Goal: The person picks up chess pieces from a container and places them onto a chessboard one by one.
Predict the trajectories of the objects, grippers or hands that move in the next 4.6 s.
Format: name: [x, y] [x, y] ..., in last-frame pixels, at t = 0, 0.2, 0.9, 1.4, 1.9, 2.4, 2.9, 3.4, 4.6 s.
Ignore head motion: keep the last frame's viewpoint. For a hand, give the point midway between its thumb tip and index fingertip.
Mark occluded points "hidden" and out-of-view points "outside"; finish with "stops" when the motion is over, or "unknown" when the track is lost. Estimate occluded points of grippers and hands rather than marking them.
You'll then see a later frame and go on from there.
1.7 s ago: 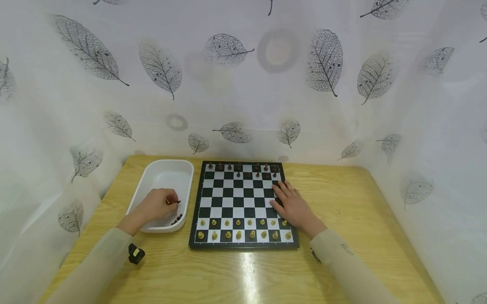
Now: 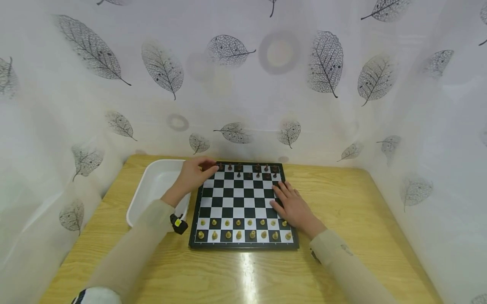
dark brown chess king: [216, 165] [220, 161] [238, 155] [244, 155] [247, 158] [249, 163] [248, 164] stops
left hand: [216, 166] [222, 164] [241, 156] [248, 156] [250, 160] [251, 164] [250, 165] [250, 165] [217, 150]

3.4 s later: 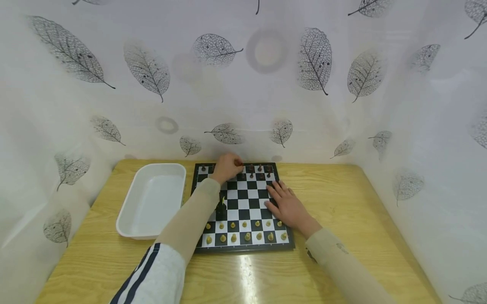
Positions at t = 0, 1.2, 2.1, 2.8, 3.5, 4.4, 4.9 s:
left hand: [243, 166] [208, 152] [173, 176] [175, 209] [175, 220] stops

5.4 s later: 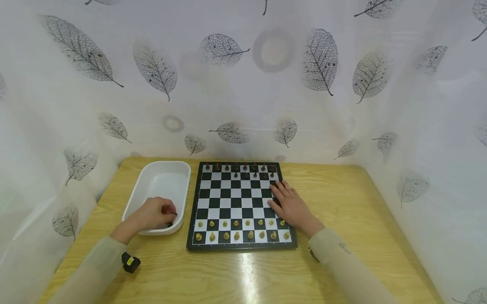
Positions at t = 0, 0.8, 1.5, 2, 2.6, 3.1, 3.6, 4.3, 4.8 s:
dark brown chess pawn: [174, 214] [170, 190] [193, 175] [213, 171] [225, 171] stops
left hand: [175, 217] [172, 187] [196, 175] [213, 170] [224, 172] [228, 174] [228, 174] [227, 174] [226, 171]

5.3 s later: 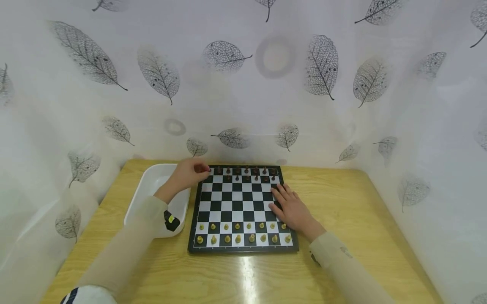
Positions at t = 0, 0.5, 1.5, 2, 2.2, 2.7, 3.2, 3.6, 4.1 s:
dark brown chess pawn: [171, 228] [171, 228] [171, 228] [171, 227] [172, 227] [172, 226] [171, 224] [173, 217] [169, 202]
left hand: [208, 172] [188, 187] [175, 219] [175, 224] [176, 224] [172, 227] [171, 227] [172, 220] [170, 205]

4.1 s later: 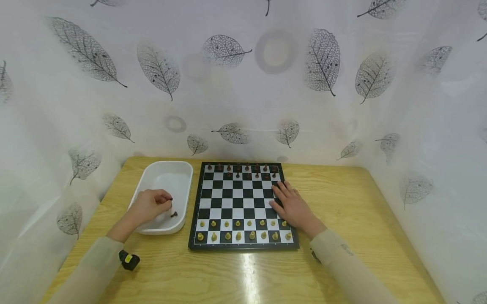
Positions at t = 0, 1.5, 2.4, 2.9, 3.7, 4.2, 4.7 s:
dark brown chess pawn: [170, 199] [201, 171] [217, 171] [219, 173] stops
left hand: [171, 203] [202, 172] [217, 171] [218, 173] [218, 174] [216, 172] [204, 168]

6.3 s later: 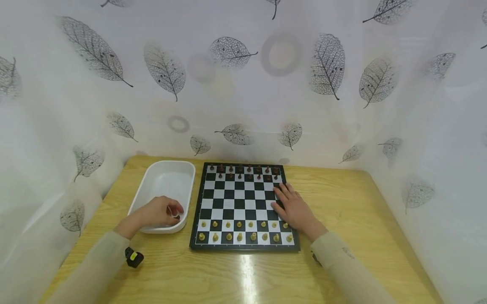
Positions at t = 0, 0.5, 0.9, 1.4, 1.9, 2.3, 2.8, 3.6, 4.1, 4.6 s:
dark brown chess pawn: [177, 217] [177, 217] [177, 215] [179, 211] [177, 202] [176, 190] [185, 178] [206, 168] [212, 171] [212, 174]
left hand: [181, 219] [179, 221] [180, 217] [180, 213] [177, 205] [177, 191] [186, 178] [206, 168] [212, 169] [213, 171]

